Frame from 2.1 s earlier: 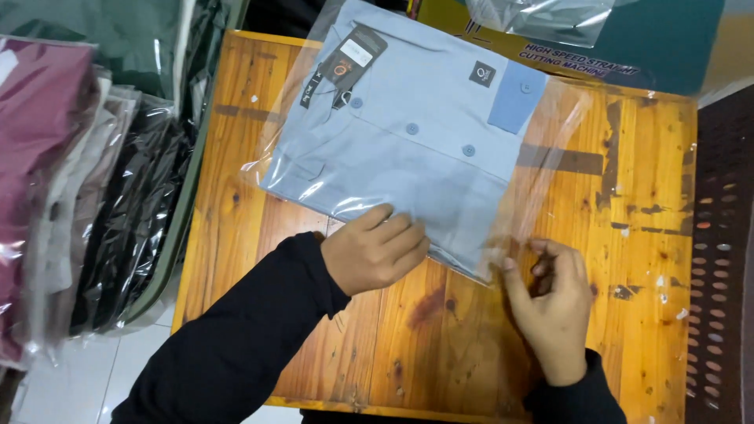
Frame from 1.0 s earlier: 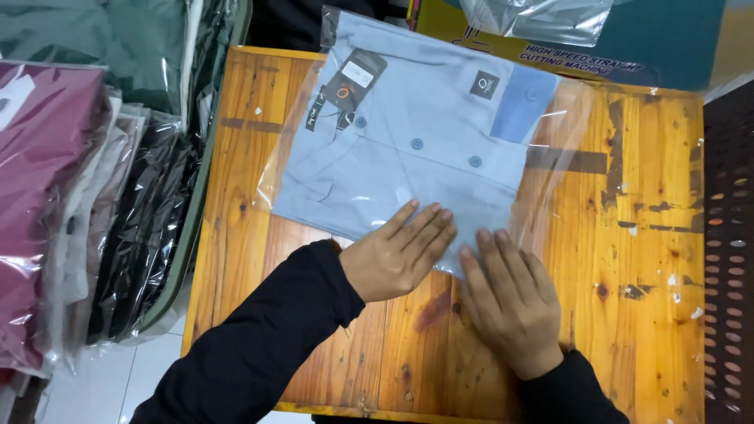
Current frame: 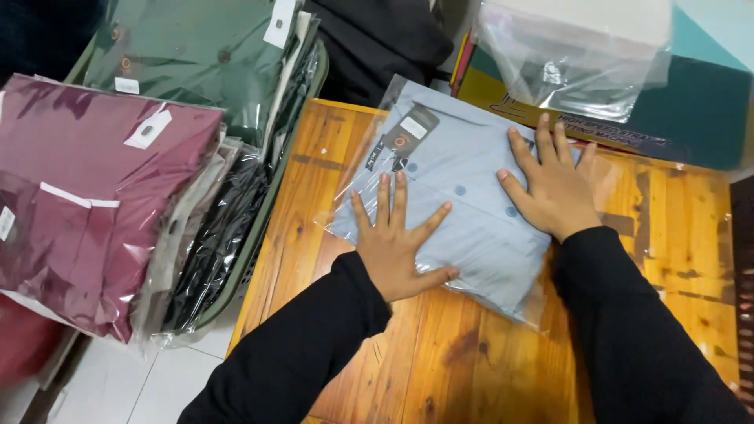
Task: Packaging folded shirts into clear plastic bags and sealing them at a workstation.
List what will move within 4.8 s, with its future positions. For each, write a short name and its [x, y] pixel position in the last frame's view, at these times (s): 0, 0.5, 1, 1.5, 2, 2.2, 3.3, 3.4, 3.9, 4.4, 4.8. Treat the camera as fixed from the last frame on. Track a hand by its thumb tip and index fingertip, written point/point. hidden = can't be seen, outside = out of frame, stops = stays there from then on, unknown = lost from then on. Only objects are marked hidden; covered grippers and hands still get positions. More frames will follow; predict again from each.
light blue shirt in clear plastic bag: [457, 200] [465, 204] [480, 282] [465, 268] [540, 239] [626, 155] [587, 148] [543, 218] [513, 231] [517, 230] [527, 232]
left hand: [458, 277]/[448, 205] [403, 238]/[387, 187] [417, 199]/[395, 201] [455, 126]/[452, 126] [470, 87]/[476, 82] outside [434, 149]/[449, 123] [405, 274]/[425, 248] [487, 247]/[476, 187] [473, 277]/[492, 223] [448, 365]/[483, 322]
right hand: [501, 176]/[509, 134] [472, 304]/[475, 248] [619, 265]/[622, 264] [626, 223]/[614, 221] outside outside outside [742, 360]/[723, 358] [552, 255]/[574, 210] [598, 245]/[599, 203] [556, 380]/[551, 329]

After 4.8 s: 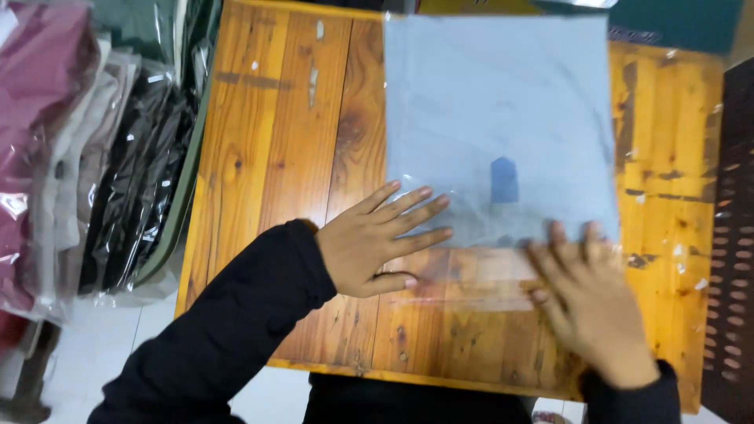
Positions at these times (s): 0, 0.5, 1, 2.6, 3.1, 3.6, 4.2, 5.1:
light blue shirt in clear plastic bag: [501, 139] [512, 147] [519, 172] [479, 168] [475, 173] [478, 179] [475, 181] [466, 180]
thin clear adhesive backing strip: hidden [553, 281] [553, 281] hidden [697, 334] hidden hidden [687, 291]
left hand: [416, 286]/[452, 238] [398, 341]/[451, 291] [404, 334]/[426, 296] [360, 313]/[366, 286] [330, 251]/[336, 243] [349, 265]/[360, 260] [342, 248]/[348, 250] [325, 234]/[327, 233]
right hand: [530, 290]/[526, 239] [442, 349]/[450, 311] [440, 344]/[439, 304] unknown

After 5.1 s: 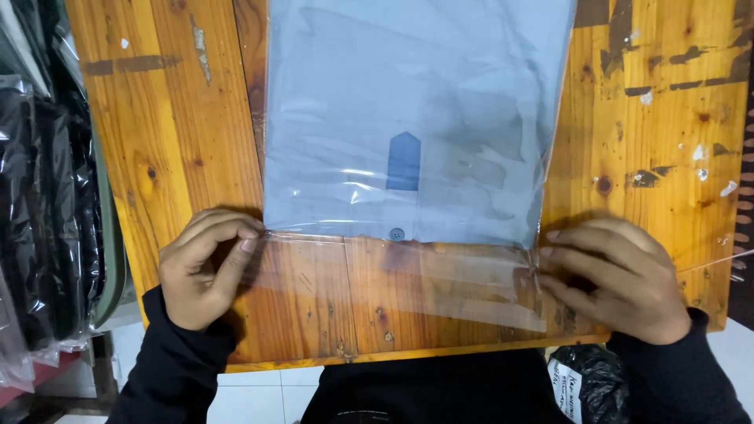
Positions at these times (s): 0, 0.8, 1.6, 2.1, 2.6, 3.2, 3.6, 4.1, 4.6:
light blue shirt in clear plastic bag: [412, 127] [414, 123] [415, 114] [419, 114] [420, 115] [419, 91] [421, 85] [421, 99] [407, 146]
left hand: [254, 237]/[256, 234] [270, 252]/[269, 246] [261, 222]/[255, 213] [265, 201]/[263, 199] [268, 195]/[267, 197] [332, 216]/[309, 147] [338, 202]/[317, 130] [303, 195]/[245, 124] [263, 203]/[191, 109]
right hand: [535, 280]/[544, 256] [536, 273]/[540, 265] [551, 217]/[555, 219] [550, 199]/[551, 197] [549, 195]/[554, 203] [499, 209]/[514, 151] [464, 210]/[468, 138] [452, 241]/[449, 188] [504, 299]/[535, 223]

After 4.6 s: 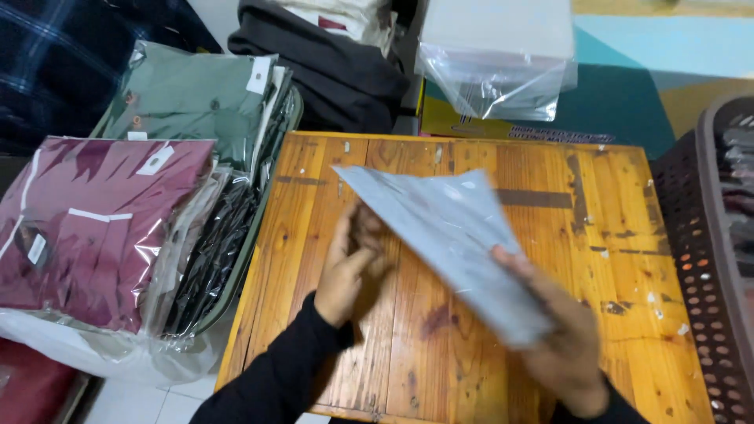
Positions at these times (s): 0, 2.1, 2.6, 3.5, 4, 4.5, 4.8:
light blue shirt in clear plastic bag: [454, 241] [260, 250] [130, 213] [35, 219] [57, 230] [91, 212] [101, 215]
left hand: [376, 248]/[360, 198] [103, 289]/[105, 252] [6, 262]/outside [80, 267]/[32, 230] [130, 286]/[75, 243] [17, 133]/[18, 109] [55, 137]/[66, 123]
right hand: [505, 314]/[517, 260] [367, 257]/[359, 211] [174, 216]/[161, 169] [129, 217]/[101, 204] [163, 246]/[136, 211] [82, 248]/[63, 201] [101, 248]/[83, 196]

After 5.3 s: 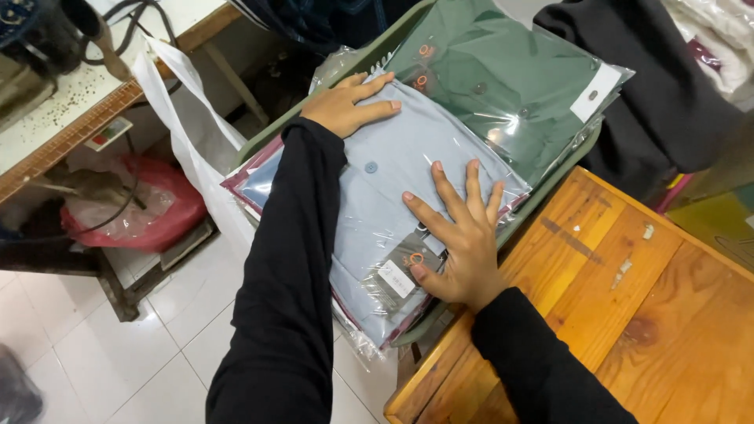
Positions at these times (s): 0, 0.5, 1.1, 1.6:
light blue shirt in clear plastic bag: [386, 206] [404, 202] [398, 207] [398, 207]
left hand: [398, 105]/[393, 73] [396, 94]/[387, 33] [455, 249]/[447, 183] [559, 367]/[577, 310]
right hand: [411, 264]/[407, 197] [458, 282]/[437, 213] [605, 342]/[633, 307] outside

